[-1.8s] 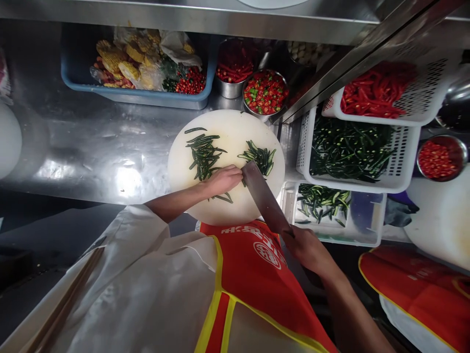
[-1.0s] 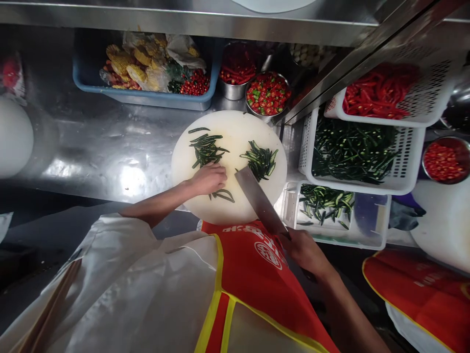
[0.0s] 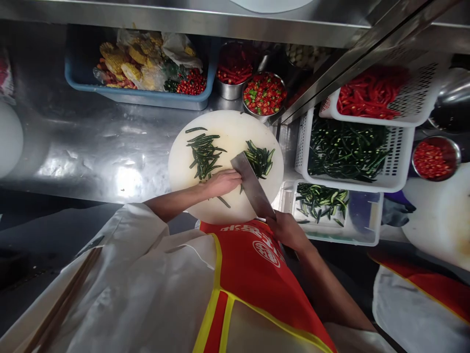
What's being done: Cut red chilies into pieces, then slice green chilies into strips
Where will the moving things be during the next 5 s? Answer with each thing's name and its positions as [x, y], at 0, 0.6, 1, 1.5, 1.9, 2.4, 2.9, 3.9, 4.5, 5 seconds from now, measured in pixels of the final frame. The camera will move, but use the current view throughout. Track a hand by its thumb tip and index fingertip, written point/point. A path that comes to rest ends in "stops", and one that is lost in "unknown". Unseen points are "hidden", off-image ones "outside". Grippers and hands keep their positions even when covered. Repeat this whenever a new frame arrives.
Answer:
steel cleaver: [254, 188] [262, 205] [258, 201] [251, 194] [253, 208] [261, 202] [253, 186] [263, 203] [260, 195] [264, 200]
green chili: hidden [229, 174] [239, 187] [238, 186] hidden hidden hidden hidden hidden hidden
green chili: [224, 202] [224, 202] [224, 202] [224, 202] [222, 209] [241, 185] [239, 190] hidden hidden hidden
left hand: [240, 184]/[241, 186] [222, 173]/[221, 177] [235, 189]/[234, 192] [237, 190]/[237, 191] [220, 202]/[220, 203] [239, 187]/[239, 188] [237, 186]/[237, 188] [239, 184]/[240, 186] [227, 182]/[225, 183] [236, 191]/[240, 192]
right hand: [269, 217]/[270, 226] [282, 234]/[284, 244] [278, 233]/[283, 245] [270, 225]/[271, 232] [275, 234]/[278, 244] [280, 234]/[282, 245] [268, 215]/[269, 224] [283, 236]/[284, 246] [275, 228]/[276, 237] [278, 232]/[278, 241]

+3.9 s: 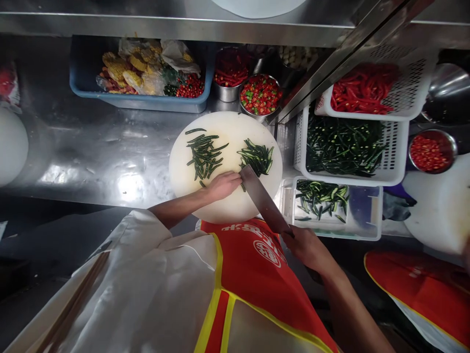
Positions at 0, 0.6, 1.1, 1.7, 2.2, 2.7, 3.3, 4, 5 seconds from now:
steel cleaver: [263, 200] [260, 193] [264, 197] [260, 200] [252, 181] [254, 198] [257, 198] [262, 188] [258, 194]
green chili: hidden hidden hidden hidden hidden [217, 189] [239, 183] [241, 181] hidden
left hand: [239, 183]/[239, 185] [226, 181]/[225, 182] [236, 189]/[240, 191] [240, 187]/[239, 189] [235, 186]/[236, 188] [218, 190]/[222, 190] [237, 184]/[239, 186] [235, 185]/[238, 187] [239, 183]/[241, 183]
right hand: [284, 232]/[285, 242] [276, 225]/[277, 234] [279, 229]/[280, 238] [279, 234]/[281, 242] [265, 213]/[266, 221] [274, 228]/[272, 234] [278, 231]/[279, 240] [273, 223]/[273, 231] [273, 224]/[269, 227]

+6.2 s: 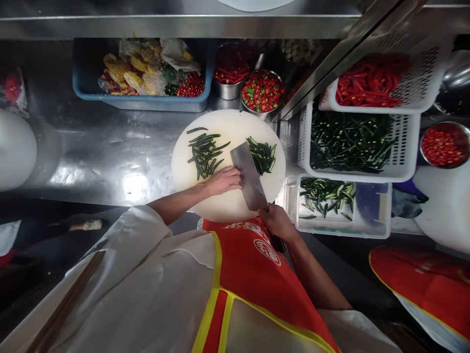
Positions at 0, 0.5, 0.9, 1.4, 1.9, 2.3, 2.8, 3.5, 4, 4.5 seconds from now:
steel cleaver: [250, 180] [254, 204] [260, 195] [258, 196] [252, 194] [259, 194] [249, 187] [259, 191] [259, 197] [252, 192]
green chili: hidden [219, 164] [240, 187] [239, 183] [231, 179] hidden hidden hidden hidden hidden
green chili: hidden hidden hidden hidden hidden hidden hidden [239, 189] [238, 178] [233, 180]
left hand: [242, 188]/[239, 185] [217, 168]/[216, 168] [238, 187]/[242, 188] [237, 185]/[238, 187] [218, 168]/[217, 170] [232, 184]/[237, 186] [235, 186]/[238, 188] [236, 186]/[239, 186] [238, 186]/[239, 187] [214, 173]/[219, 171]
right hand: [261, 210]/[262, 219] [274, 232]/[274, 240] [275, 225]/[276, 234] [275, 226]/[278, 236] [272, 224]/[273, 232] [275, 224]/[278, 234] [264, 216]/[266, 225] [273, 221]/[279, 235] [279, 230]/[281, 240] [270, 221]/[271, 230]

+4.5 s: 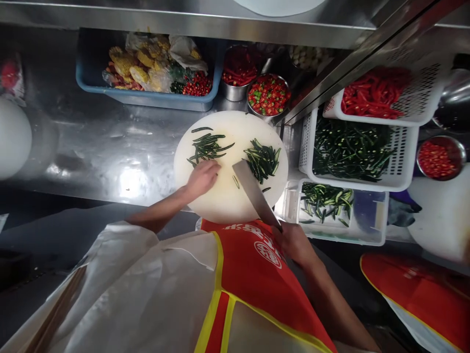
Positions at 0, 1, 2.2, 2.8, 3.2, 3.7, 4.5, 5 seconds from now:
steel cleaver: [255, 194] [262, 202] [257, 189] [260, 194] [257, 199] [253, 193] [260, 200] [252, 185]
green chili: hidden [216, 166] [216, 166] [236, 186] [238, 186] [233, 186] hidden hidden
left hand: [217, 173]/[223, 172] [243, 192]/[242, 191] [243, 190]/[244, 191] [233, 184]/[234, 186] [237, 189]/[238, 190] [214, 181]/[218, 181] [240, 190]/[243, 190] [235, 187]/[238, 188]
right hand: [271, 224]/[271, 234] [284, 235]/[285, 244] [273, 217]/[276, 228] [276, 225]/[277, 234] [278, 231]/[278, 241] [269, 224]/[271, 234] [281, 233]/[282, 242] [268, 219]/[268, 228]

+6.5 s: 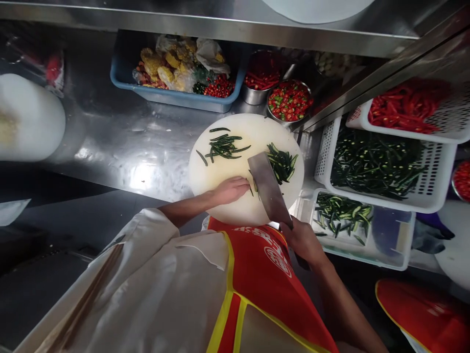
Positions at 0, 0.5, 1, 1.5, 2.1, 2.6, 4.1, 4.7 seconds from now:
steel cleaver: [270, 190] [271, 197] [272, 207] [267, 199] [267, 205] [263, 197] [259, 203] [262, 220]
green chili: hidden [230, 185] [253, 189] [249, 190] hidden hidden hidden hidden
green chili: hidden hidden [227, 169] [230, 167] [250, 192] [250, 194] hidden hidden
green chili: hidden hidden hidden hidden [237, 168] [237, 168] [245, 189] [245, 192]
left hand: [245, 188]/[247, 189] [227, 185]/[230, 182] [251, 194]/[252, 194] [231, 172]/[233, 171] [249, 197]/[249, 198] [248, 196]/[248, 197] [244, 196]/[246, 196] [242, 155]/[240, 154]
right hand: [281, 223]/[281, 227] [284, 229]/[285, 236] [293, 242]/[293, 249] [284, 233]/[284, 240] [287, 239]/[287, 246] [279, 229]/[279, 237] [276, 234]/[274, 241] [284, 245]/[284, 253]

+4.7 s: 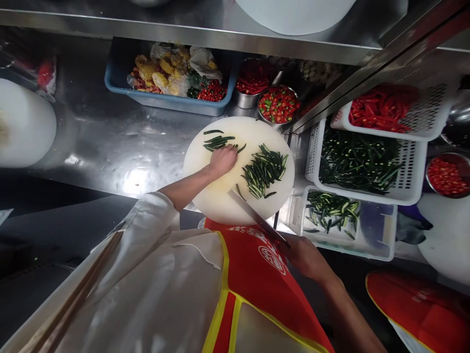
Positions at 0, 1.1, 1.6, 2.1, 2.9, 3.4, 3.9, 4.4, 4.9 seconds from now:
steel cleaver: [257, 218] [252, 194] [255, 210] [260, 199] [256, 203] [261, 193] [261, 200] [255, 203] [253, 201]
green chili: [240, 149] [240, 192] hidden hidden hidden hidden hidden hidden hidden
green chili: hidden hidden hidden [211, 157] [211, 157] [211, 157] [217, 181] [238, 191] [232, 184]
left hand: [236, 155]/[234, 155] [240, 192]/[242, 192] [221, 161]/[221, 160] [226, 188]/[228, 189] [235, 192]/[238, 193] [222, 181]/[226, 181] [215, 177]/[216, 179] [235, 191]/[237, 192] [223, 161]/[224, 162]
right hand: [278, 241]/[279, 249] [267, 225]/[267, 233] [276, 237]/[276, 246] [275, 229]/[277, 240] [277, 233]/[278, 243] [276, 224]/[276, 232] [274, 230]/[274, 239] stops

